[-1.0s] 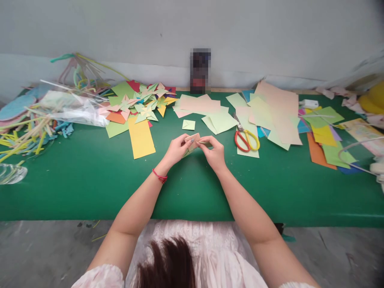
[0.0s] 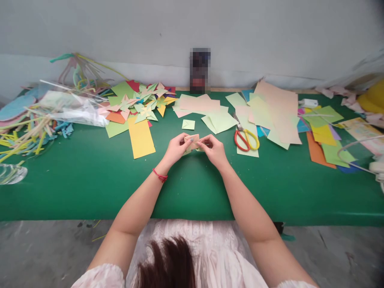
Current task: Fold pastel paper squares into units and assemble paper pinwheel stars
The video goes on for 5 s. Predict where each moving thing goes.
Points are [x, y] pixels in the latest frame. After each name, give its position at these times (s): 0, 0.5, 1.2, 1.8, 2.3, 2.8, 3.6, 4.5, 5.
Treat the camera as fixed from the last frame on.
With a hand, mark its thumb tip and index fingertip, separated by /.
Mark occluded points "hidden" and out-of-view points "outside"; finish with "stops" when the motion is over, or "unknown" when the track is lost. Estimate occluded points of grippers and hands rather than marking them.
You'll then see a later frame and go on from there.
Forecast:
pink and green origami piece: [193, 143] [194, 142] [200, 136] [204, 132] [198, 135] [197, 135] [200, 135] stops
left hand: [193, 139]/[193, 142] [192, 138]/[189, 141] [184, 130]/[178, 121] [198, 141]/[198, 136] [197, 141]/[196, 138] [195, 140]/[195, 140] [194, 137]/[192, 146] [195, 140]/[195, 148] [197, 140]/[195, 149]
right hand: [198, 144]/[201, 144] [199, 142]/[202, 143] [205, 137]/[210, 132] [208, 136]/[210, 135] [201, 141]/[203, 141] [201, 141]/[204, 143] [199, 142]/[199, 140] [198, 142]/[200, 144] [198, 141]/[201, 146]

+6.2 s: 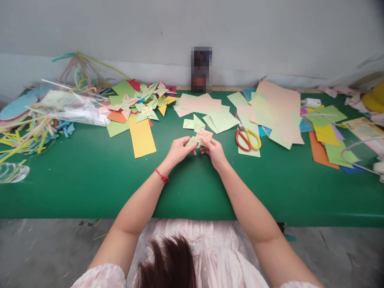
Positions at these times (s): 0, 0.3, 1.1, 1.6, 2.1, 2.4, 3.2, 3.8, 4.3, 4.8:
pink and green origami piece: [201, 136] [201, 136] [168, 125] stops
light green paper square: [223, 120] [223, 120] [223, 120] [211, 115] [200, 136] [201, 137] [202, 133] [202, 136] [198, 138] [197, 137]
left hand: [197, 142]/[191, 149] [196, 141]/[194, 139] [183, 137]/[185, 128] [182, 135]/[185, 129] [201, 146]/[196, 125] [200, 145]/[196, 127] [194, 141]/[192, 134] [201, 144]/[200, 142] [201, 146]/[200, 148] [201, 144]/[199, 144]
right hand: [203, 138]/[200, 141] [203, 138]/[201, 141] [228, 129]/[230, 123] [242, 125]/[223, 121] [228, 126]/[207, 134] [227, 126]/[207, 133] [208, 138]/[210, 128] [203, 139]/[202, 141] [199, 140]/[200, 148] [229, 128]/[211, 131]

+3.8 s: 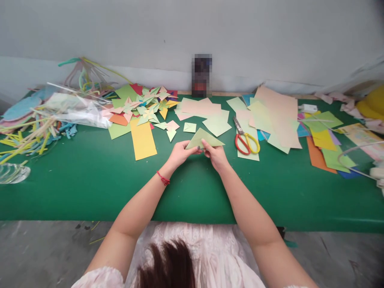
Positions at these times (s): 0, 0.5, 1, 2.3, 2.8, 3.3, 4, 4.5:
light green paper square: [203, 139] [199, 141] [197, 140] [197, 140] [203, 143] [204, 143] [210, 140] [219, 141]
left hand: [202, 147]/[201, 145] [201, 149]/[201, 151] [201, 147]/[200, 147] [199, 144]/[195, 148] [202, 148]/[199, 152] [203, 152]/[200, 154] [203, 149]/[201, 157] [192, 136]/[199, 152]
right hand: [203, 142]/[203, 144] [199, 143]/[200, 151] [228, 131]/[211, 134] [214, 134]/[206, 144] [200, 142]/[197, 149] [202, 141]/[194, 144] [211, 137]/[203, 143] [214, 138]/[210, 131]

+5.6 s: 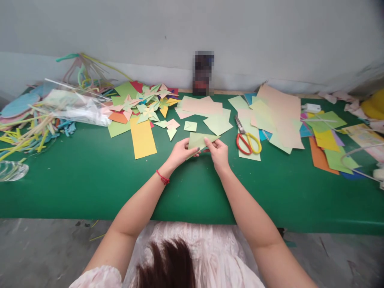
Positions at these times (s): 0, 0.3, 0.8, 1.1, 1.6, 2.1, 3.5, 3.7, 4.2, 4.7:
left hand: [201, 148]/[199, 142] [194, 144]/[191, 142] [190, 143]/[190, 140] [204, 154]/[203, 140] [209, 163]/[207, 146] [196, 153]/[189, 140] [194, 145]/[197, 141] stops
right hand: [207, 139]/[204, 141] [220, 134]/[213, 137] [210, 139]/[210, 142] [209, 141]/[209, 145] [208, 142]/[210, 144] [208, 141]/[209, 146] [200, 146]/[198, 142] [203, 147]/[197, 143] [204, 148]/[199, 144] [205, 146]/[203, 140]

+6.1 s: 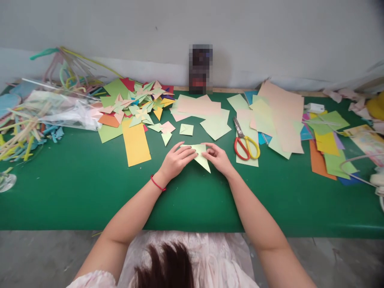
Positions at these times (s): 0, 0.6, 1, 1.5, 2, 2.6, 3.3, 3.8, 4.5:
light green paper square: [200, 154] [194, 150] stops
left hand: [191, 157]/[198, 156] [188, 156]/[189, 154] [187, 151]/[187, 152] [187, 151]/[186, 151] [186, 150]/[186, 151] [187, 151]/[184, 150] [188, 153]/[192, 153] [191, 154]/[190, 152] [184, 152]/[187, 151]
right hand: [204, 153]/[201, 145] [203, 156]/[203, 158] [203, 153]/[204, 156] [202, 153]/[206, 156] [203, 151]/[206, 155] [203, 152]/[205, 155] [203, 153]/[204, 152] [204, 156]/[202, 148] [199, 151]/[202, 147]

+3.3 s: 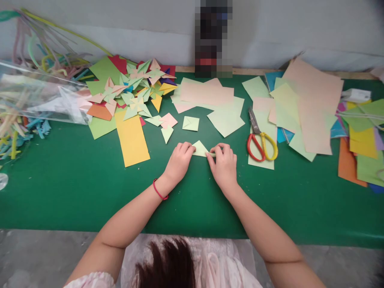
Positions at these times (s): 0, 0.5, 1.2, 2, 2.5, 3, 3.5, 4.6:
light green paper square: [200, 149] [201, 150] [198, 151] [199, 146] [191, 146] [200, 138] [205, 127] [201, 135]
left hand: [191, 154]/[196, 153] [195, 154]/[194, 151] [186, 152]/[190, 151] [196, 182]/[215, 180] unknown
right hand: [209, 154]/[211, 151] [210, 157]/[208, 147] [204, 151]/[208, 146] [202, 151]/[205, 149] [192, 157]/[193, 151] [207, 148]/[204, 142] [211, 142]/[217, 126] [211, 138]/[209, 154]

